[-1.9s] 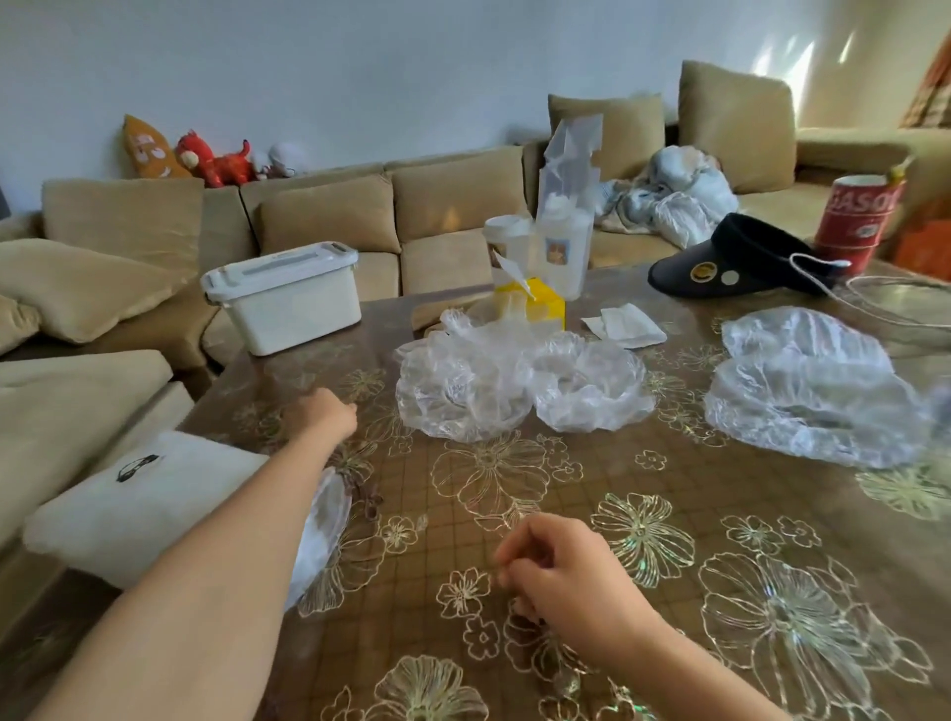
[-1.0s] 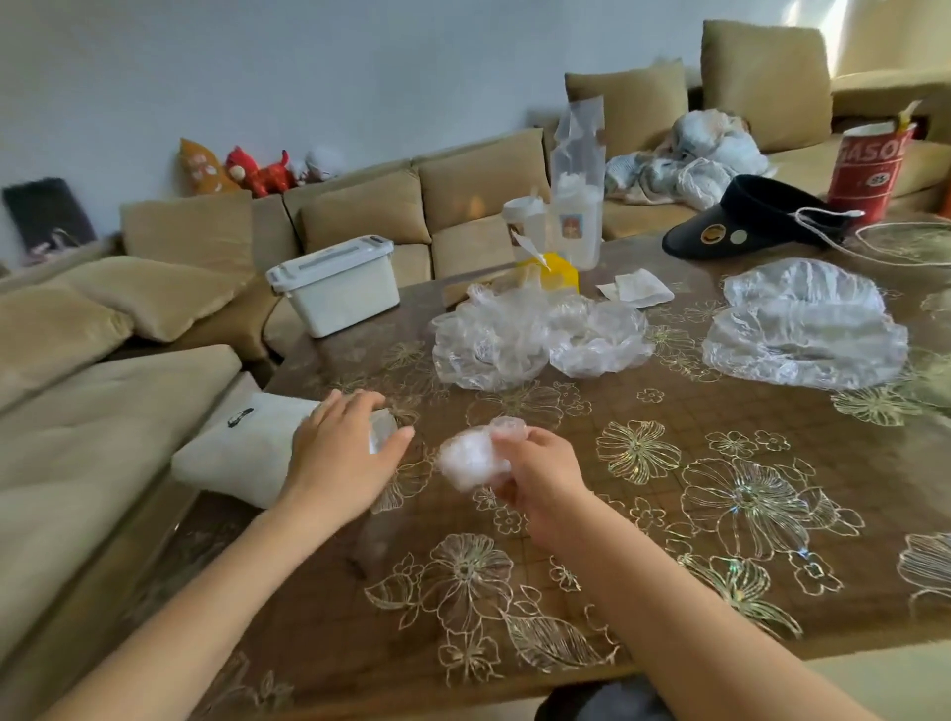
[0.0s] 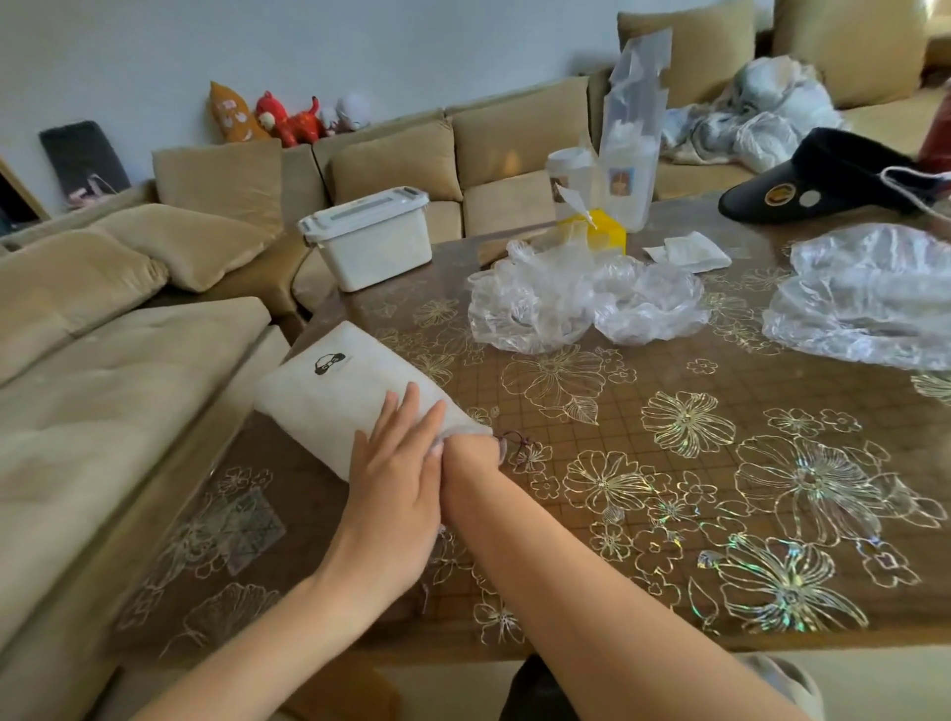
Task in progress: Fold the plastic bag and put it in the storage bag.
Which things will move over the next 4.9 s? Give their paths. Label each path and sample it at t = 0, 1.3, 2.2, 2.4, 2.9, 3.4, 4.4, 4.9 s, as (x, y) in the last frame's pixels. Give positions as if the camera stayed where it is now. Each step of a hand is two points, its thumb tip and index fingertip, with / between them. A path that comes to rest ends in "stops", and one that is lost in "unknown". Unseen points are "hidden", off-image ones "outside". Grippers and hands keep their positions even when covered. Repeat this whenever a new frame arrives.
white drawstring storage bag: (364, 401) (373, 393) (373, 382) stops
clear elastic-rimmed plastic bag: (649, 300) (649, 300) (649, 300) (649, 300) (627, 368) (716, 335) (642, 461) (659, 443)
clear elastic-rimmed plastic bag: hidden hidden hidden hidden hidden (572, 361) (572, 361) (533, 367)
left hand: (428, 426)/(443, 378) (395, 434)/(397, 374) (551, 355)/(556, 332) (568, 349)/(571, 339) (591, 366)/(584, 344) (516, 347)/(510, 327) (592, 378)/(605, 370) (628, 366)/(598, 370)
right hand: (433, 424)/(450, 414) (479, 431)/(478, 440) (649, 349)/(640, 338) (655, 330)/(640, 322) (615, 332)/(607, 347) (768, 320)/(741, 330) (671, 386)/(666, 358) (685, 397)/(705, 394)

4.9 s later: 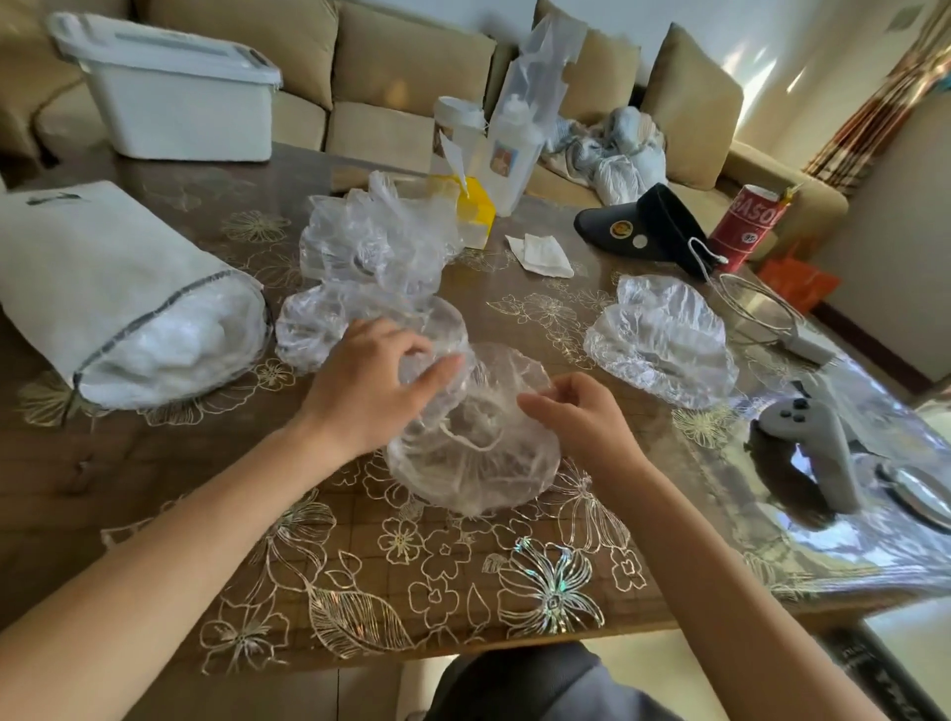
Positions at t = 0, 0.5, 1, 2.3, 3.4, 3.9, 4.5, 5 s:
clear elastic-rimmed plastic bag: (475, 434) (488, 391) (493, 479) (474, 503) (477, 493) (482, 476) (473, 461) (473, 436)
clear elastic-rimmed plastic bag: (364, 330) (386, 337) stops
left hand: (469, 356)/(436, 350) (426, 317)/(424, 329) (454, 429)/(442, 402) (454, 483)/(443, 461) (452, 511)/(434, 493) (434, 500)/(438, 495) (412, 419)/(394, 426) (453, 372)/(456, 390)
right hand: (512, 397)/(530, 398) (547, 367)/(562, 394) (568, 474)/(561, 443) (548, 499)/(534, 481) (508, 560)/(519, 512) (528, 545)/(529, 496) (567, 443)/(576, 464) (577, 388)/(584, 361)

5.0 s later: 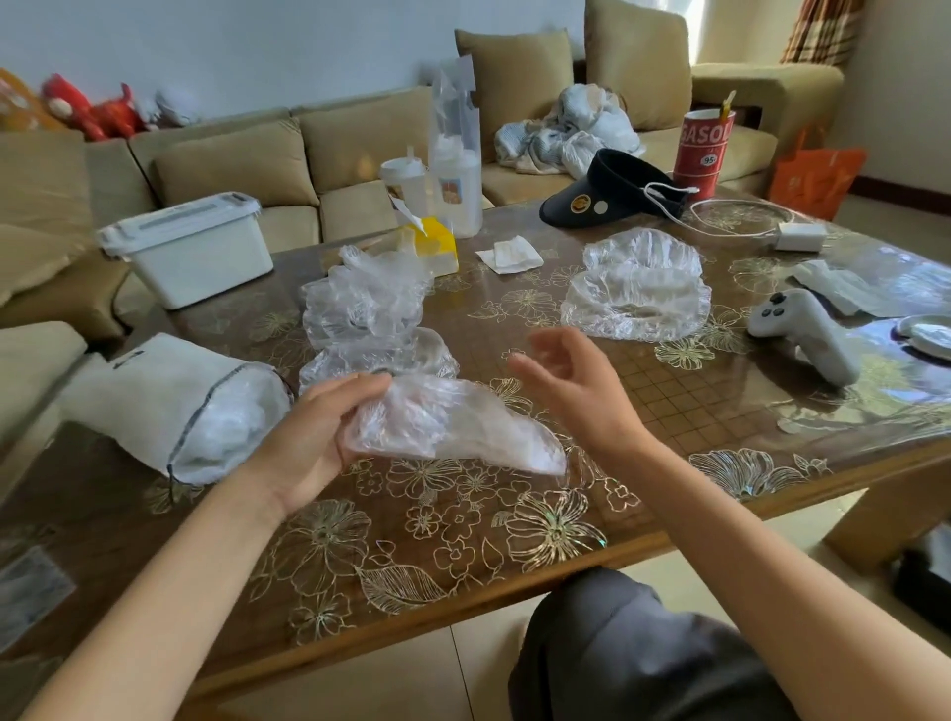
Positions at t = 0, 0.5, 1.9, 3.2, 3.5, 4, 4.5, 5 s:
clear elastic-rimmed plastic bag: (450, 424) (449, 478) (466, 474) (486, 416) (486, 417) (471, 407) (472, 388) (490, 397)
left hand: (395, 378)/(411, 390) (405, 393)/(394, 387) (468, 414)/(473, 410) (491, 400)/(489, 387) (495, 394)/(490, 390) (462, 385)/(471, 387) (476, 406)/(481, 388) (497, 412)/(512, 401)
right hand: (503, 357)/(516, 334) (391, 453)/(399, 456) (477, 422)/(466, 430) (489, 400)/(487, 396) (495, 409)/(493, 387) (510, 426)/(478, 361) (463, 404)/(474, 431) (481, 419)/(504, 439)

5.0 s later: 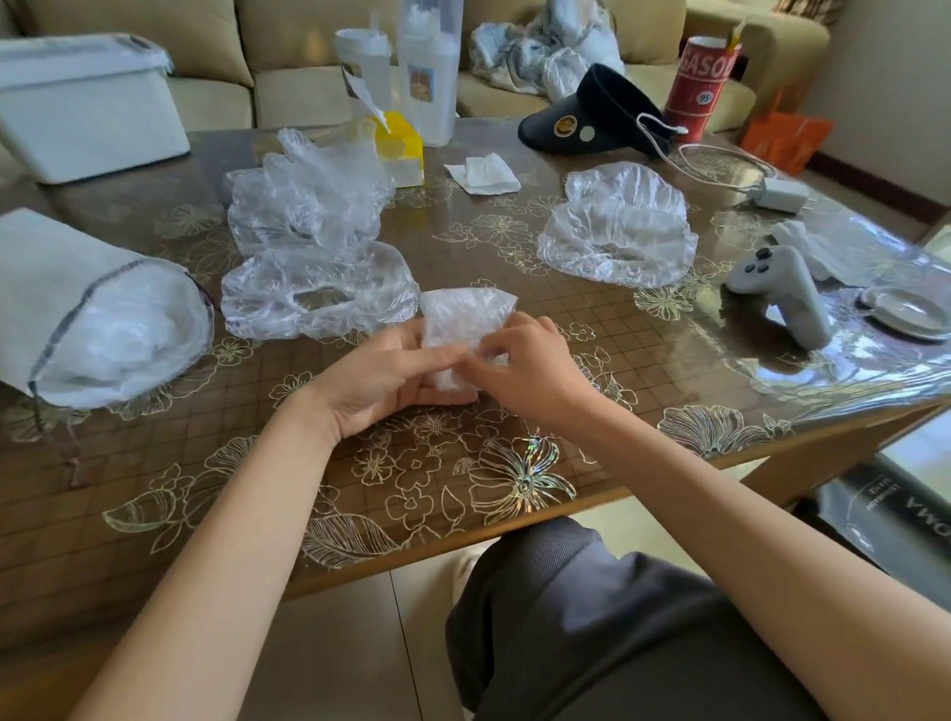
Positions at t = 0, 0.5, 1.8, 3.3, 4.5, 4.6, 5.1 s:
white drawstring storage bag: (86, 309) (86, 309) (86, 309) outside outside outside (27, 315)
clear elastic-rimmed plastic bag: (464, 330) (467, 336) (446, 340) (198, 345) hidden hidden hidden
left hand: (472, 348)/(487, 336) (466, 347)/(490, 337) (441, 356)/(473, 326) (54, 317)/outside (58, 380)/(90, 314) (67, 374)/(89, 313) (156, 375)/(110, 299)
right hand: (450, 354)/(476, 379) (461, 360)/(467, 331) (485, 334)/(479, 310) (205, 354)/(219, 344) (125, 379)/(132, 385) (117, 386)/(112, 388) (331, 326)/(322, 272)

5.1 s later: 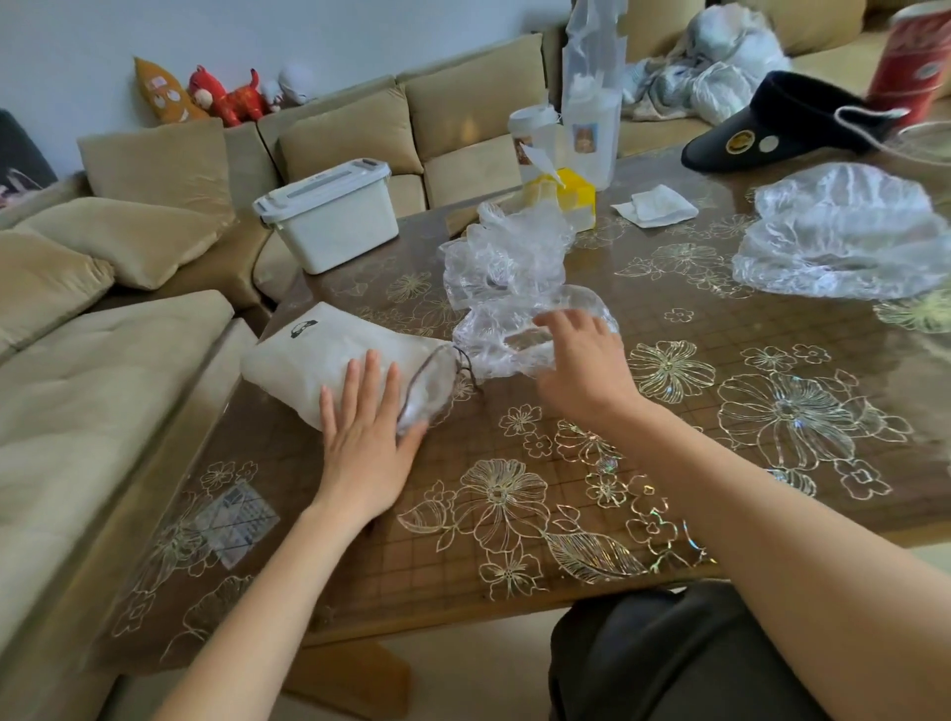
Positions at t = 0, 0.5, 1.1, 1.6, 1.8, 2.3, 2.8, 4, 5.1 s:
clear elastic-rimmed plastic bag: (528, 333) (539, 355) (607, 418) (598, 419) (602, 424) (597, 447) (590, 452) (586, 434) (581, 390)
left hand: (417, 409)/(387, 353) (515, 373)/(475, 301) (548, 335)/(540, 379) (516, 372)/(530, 390) (533, 380)/(519, 393) (594, 429)/(572, 374) (547, 472)/(502, 381) (544, 499)/(532, 457) (542, 354)/(527, 363)
right hand: (548, 363)/(535, 317) (577, 345)/(569, 353) (668, 360)/(673, 376) (659, 430)/(669, 377) (696, 429)/(674, 365) (594, 451)/(591, 385) (657, 505)/(636, 392) (662, 435)/(643, 426) (658, 375)/(661, 345)

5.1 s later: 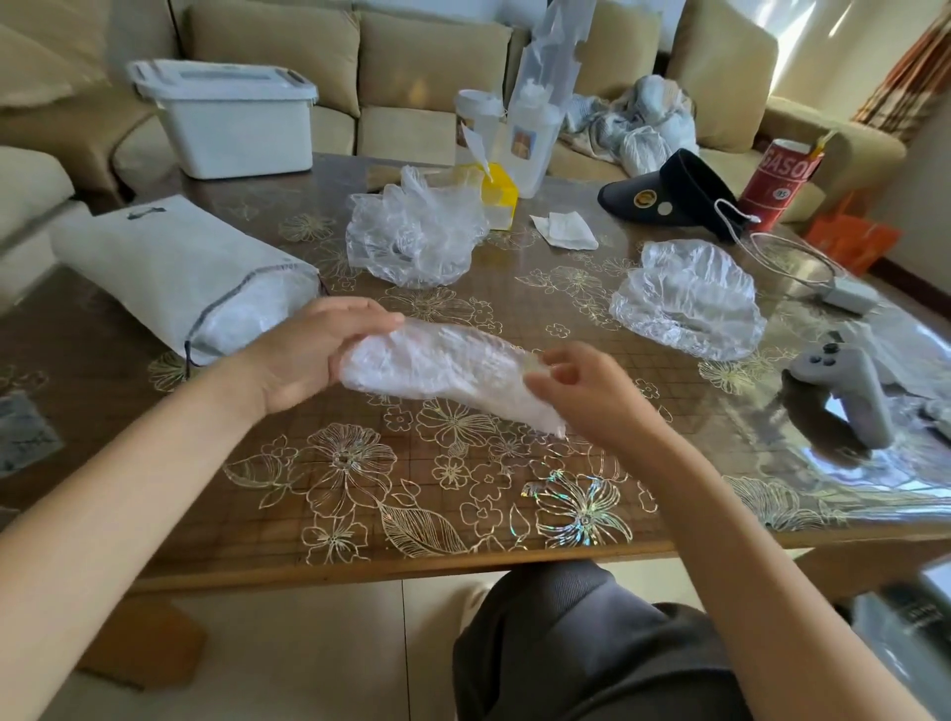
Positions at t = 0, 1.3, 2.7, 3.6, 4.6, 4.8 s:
clear elastic-rimmed plastic bag: (450, 372) (499, 427) (487, 365) (491, 375) (451, 333) (416, 325)
left hand: (420, 326)/(405, 333) (468, 339)/(486, 337) (496, 398)/(502, 356) (456, 346)/(500, 374) (432, 335)/(437, 332) (394, 331)/(396, 324)
right hand: (523, 375)/(534, 350) (523, 372)/(506, 364) (485, 385)/(500, 407) (520, 395)/(513, 386) (444, 333)/(447, 328) (404, 325)/(408, 333)

